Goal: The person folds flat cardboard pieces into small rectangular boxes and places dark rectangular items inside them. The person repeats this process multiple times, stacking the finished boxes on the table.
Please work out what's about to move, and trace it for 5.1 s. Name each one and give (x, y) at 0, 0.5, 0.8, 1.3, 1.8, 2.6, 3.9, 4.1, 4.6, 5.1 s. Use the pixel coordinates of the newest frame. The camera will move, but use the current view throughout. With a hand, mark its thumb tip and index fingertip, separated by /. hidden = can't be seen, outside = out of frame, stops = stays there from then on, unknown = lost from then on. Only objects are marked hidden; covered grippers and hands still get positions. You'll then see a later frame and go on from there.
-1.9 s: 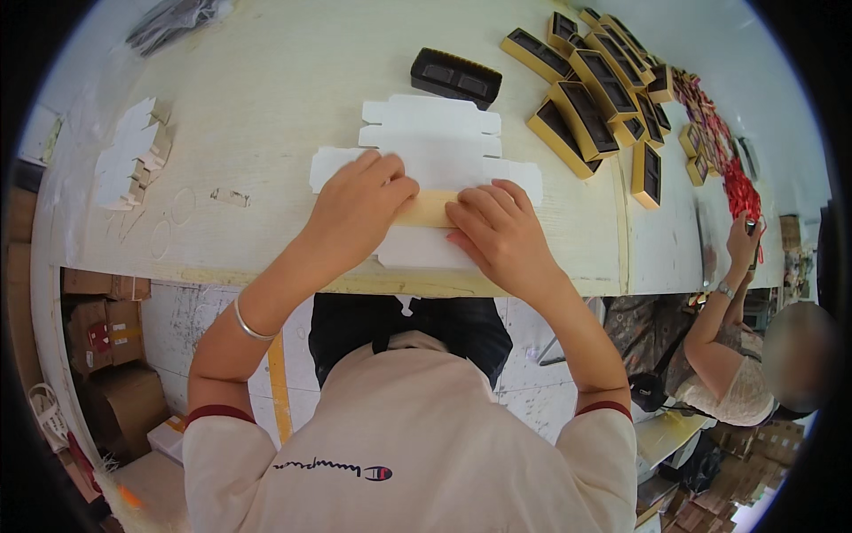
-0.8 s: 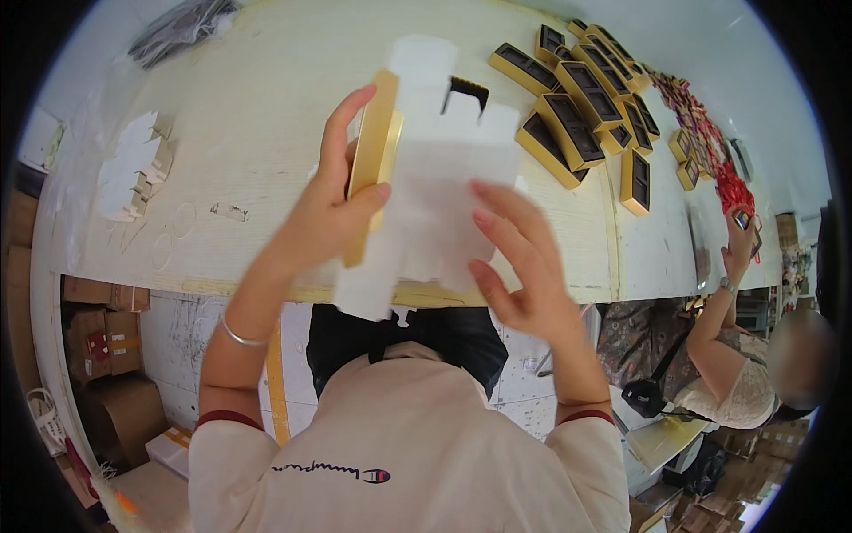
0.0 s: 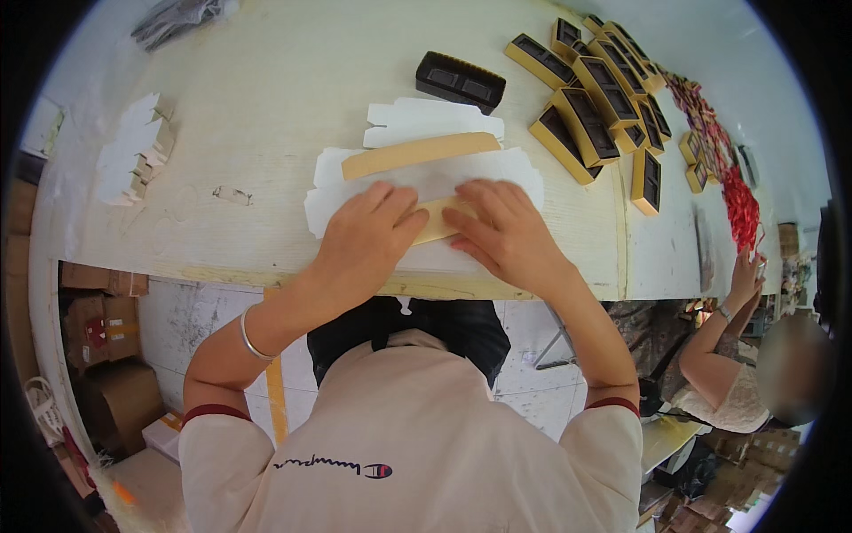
gold and white cardboard box: (426, 189) (424, 178) (414, 178) (431, 205) (440, 198) (438, 191) (432, 205) (427, 197) (426, 192) (427, 180)
left hand: (413, 235)/(421, 214) (401, 217)/(403, 205) (381, 147)/(389, 112) (400, 242)/(420, 228) (428, 262)/(435, 245) (442, 241)/(432, 230) (400, 261)/(410, 228) (417, 261)/(417, 242) (429, 259)/(426, 248) (424, 241)/(428, 197)
right hand: (458, 237)/(458, 216) (463, 200)/(447, 191) (459, 199)/(437, 190) (442, 278)/(446, 264) (452, 263)/(456, 236) (448, 249)/(456, 225) (480, 258)/(462, 242) (455, 254)/(456, 241) (469, 285)/(450, 260) (442, 233)/(454, 193)

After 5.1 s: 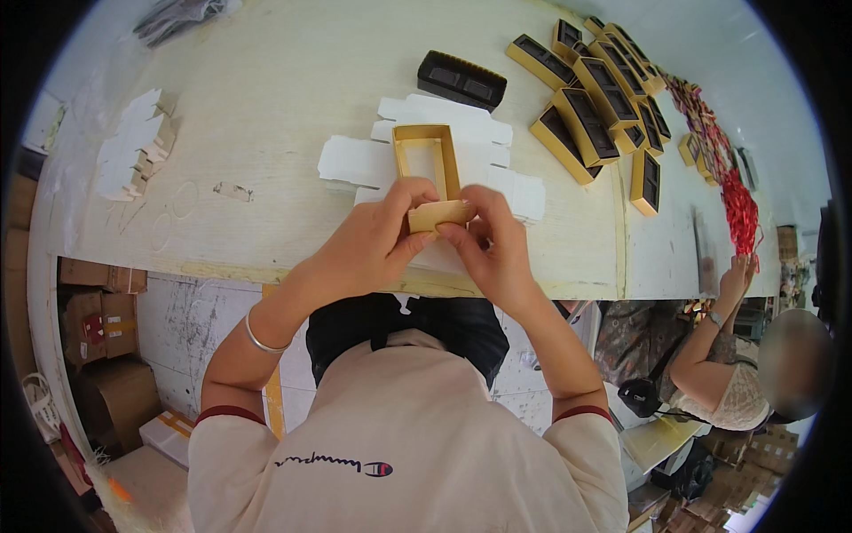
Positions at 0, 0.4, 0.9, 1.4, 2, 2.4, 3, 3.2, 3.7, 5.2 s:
gold and white cardboard box: (429, 177) (427, 172) (426, 183) (432, 181) (442, 183) (429, 194) (447, 216) (433, 205) (447, 216) (659, 65)
gold and white cardboard box: (473, 167) (473, 167) (473, 167) (473, 167) (473, 167) (473, 167) (473, 167) (473, 167) (473, 167) (433, 184)
dark brown plastic tray: (462, 80) (462, 80) (462, 80) (461, 80) (491, 38) (502, 199) (459, 200) (490, 210) (455, 206) hidden
left hand: (424, 238)/(429, 194) (426, 234)/(428, 211) (382, 211)/(425, 147) (388, 209)/(401, 143) (395, 214)/(406, 144) (404, 228)/(413, 146) (407, 225)/(427, 150) (411, 231)/(431, 156) (458, 260)/(456, 167) (395, 266)/(402, 208)
right hand: (442, 231)/(455, 191) (443, 230)/(445, 212) (480, 227)/(466, 229) (489, 97)/(485, 90) (512, 65)/(516, 67) (542, 156)/(539, 171) (506, 252)/(493, 197) (528, 257)/(514, 204) (502, 234)/(487, 214) (490, 256)/(495, 188)

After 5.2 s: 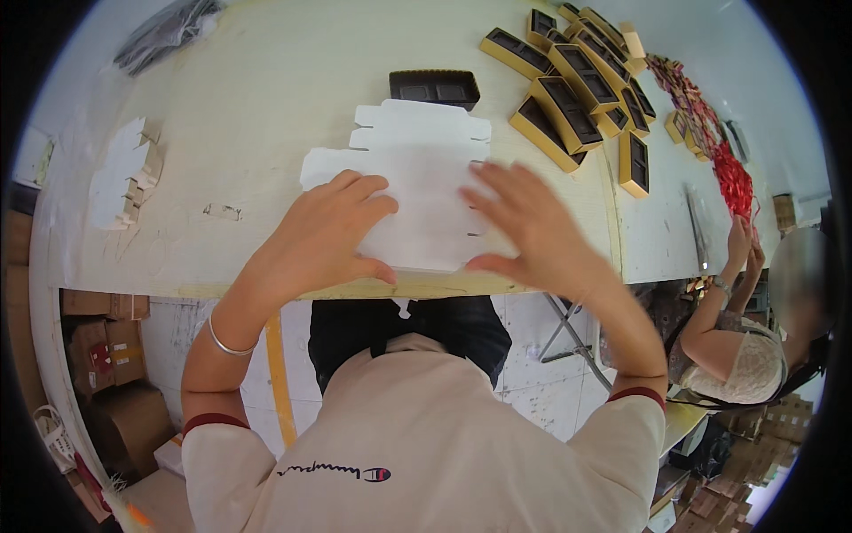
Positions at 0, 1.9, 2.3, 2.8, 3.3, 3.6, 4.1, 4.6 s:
gold and white cardboard box: (415, 187) (412, 188) (429, 185) (420, 170) (422, 171) (417, 163) (422, 173) (428, 203)
left hand: (386, 270)/(387, 213) (395, 200)/(378, 108) (413, 171)/(436, 129) (400, 216)/(409, 187) (412, 217)/(412, 208) (408, 207)/(409, 194) (387, 165)/(397, 149) (400, 269)/(408, 244)
right hand: (479, 252)/(477, 184) (483, 249)/(473, 193) (462, 242)/(458, 229) (461, 220)/(451, 186) (469, 211)/(459, 197) (454, 180)/(440, 175) (427, 233)/(421, 217) (442, 253)/(446, 240)

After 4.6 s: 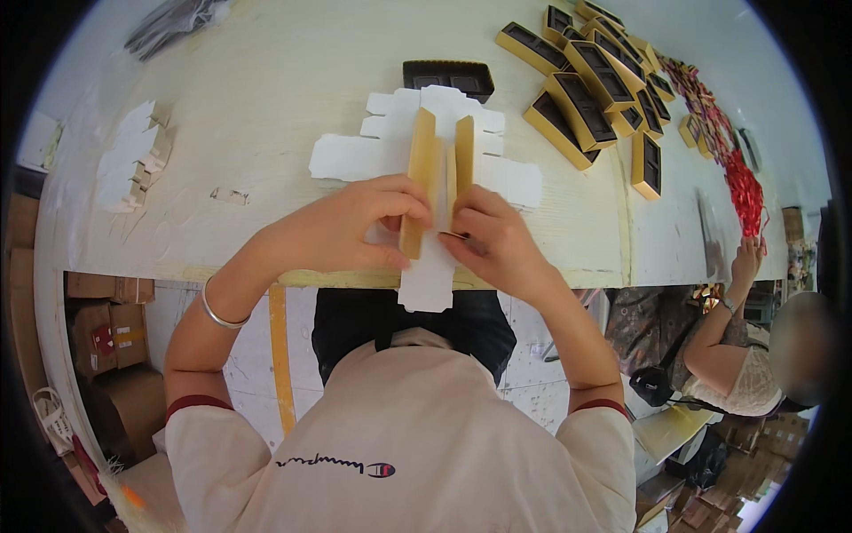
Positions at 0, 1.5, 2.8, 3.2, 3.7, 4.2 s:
gold and white cardboard box: (438, 193) (444, 169) (423, 158) (424, 180) (424, 166) (423, 163)
left hand: (408, 259)/(416, 234) (437, 230)/(428, 218) (439, 223)/(444, 188) (404, 249)/(399, 232) (430, 227)/(426, 218) (433, 221)/(421, 215)
right hand: (451, 245)/(455, 232) (447, 239)/(451, 226) (465, 223)/(473, 197) (460, 237)/(466, 221) (441, 230)/(448, 208) (446, 228)/(457, 207)

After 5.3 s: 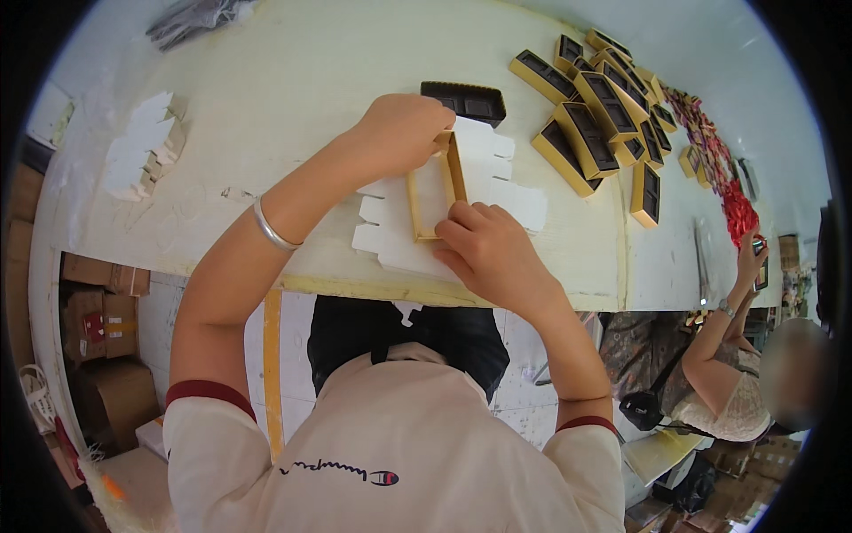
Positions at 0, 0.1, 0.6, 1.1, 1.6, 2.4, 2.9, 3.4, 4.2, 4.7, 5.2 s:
gold and white cardboard box: (437, 187) (435, 187) (423, 190) (436, 204) (454, 180) (464, 186) (478, 184) (480, 201) (486, 211) (466, 199) (442, 195)
dark brown plastic tray: (466, 103) (466, 103) (466, 103) (456, 100) (508, 56) (476, 213) (484, 233) (503, 183) (485, 192) (470, 181) (452, 185)
left hand: (429, 147)/(432, 135) (431, 140)/(423, 137) (420, 152)/(416, 126) (386, 204)/(445, 135) (412, 203)/(412, 150) (427, 208)/(444, 141) (420, 203)/(446, 142) (437, 218)/(458, 145) (435, 219)/(458, 156) (431, 214)/(452, 147) (461, 230)/(479, 163)
right hand: (444, 252)/(450, 243) (438, 251)/(447, 244) (454, 230)/(466, 221) (489, 123)/(485, 121) (510, 94)/(521, 92) (538, 193)/(559, 129) (495, 292)/(500, 231) (539, 169)/(530, 167) (525, 222)/(517, 183) (520, 219)/(506, 185) (495, 211)/(480, 185)

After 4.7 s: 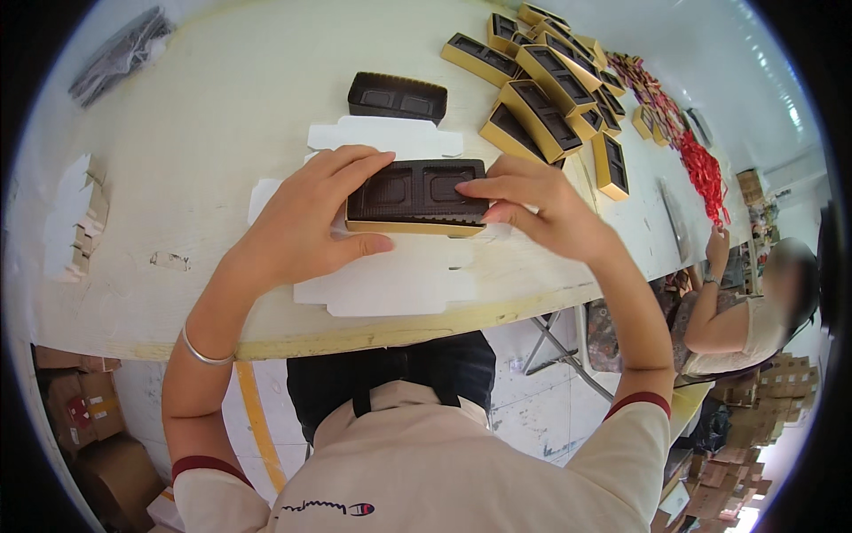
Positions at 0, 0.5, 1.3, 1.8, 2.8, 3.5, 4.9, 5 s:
gold and white cardboard box: (415, 211) (388, 212) (363, 213) (359, 211) (433, 320) (646, 90) hidden hidden
gold and white cardboard box: (393, 260) (393, 260) (393, 260) (393, 260) (393, 260) (385, 213) stops
dark brown plastic tray: (417, 192) (397, 202) (386, 205) (379, 204) (479, 284) hidden hidden hidden
left hand: (379, 240)/(389, 155) (417, 252)/(424, 169) (409, 266)/(421, 171) (389, 264)/(395, 168) (445, 370)/(452, 267) (328, 294)/(346, 190) (353, 244)/(353, 231) (351, 265)/(354, 242)
right hand: (484, 226)/(461, 189) (453, 222)/(431, 196) (418, 263)/(424, 216) (432, 275)/(423, 165) (475, 132)/(469, 126) (465, 147)/(463, 136) (447, 264)/(439, 238) (442, 266)/(434, 240)

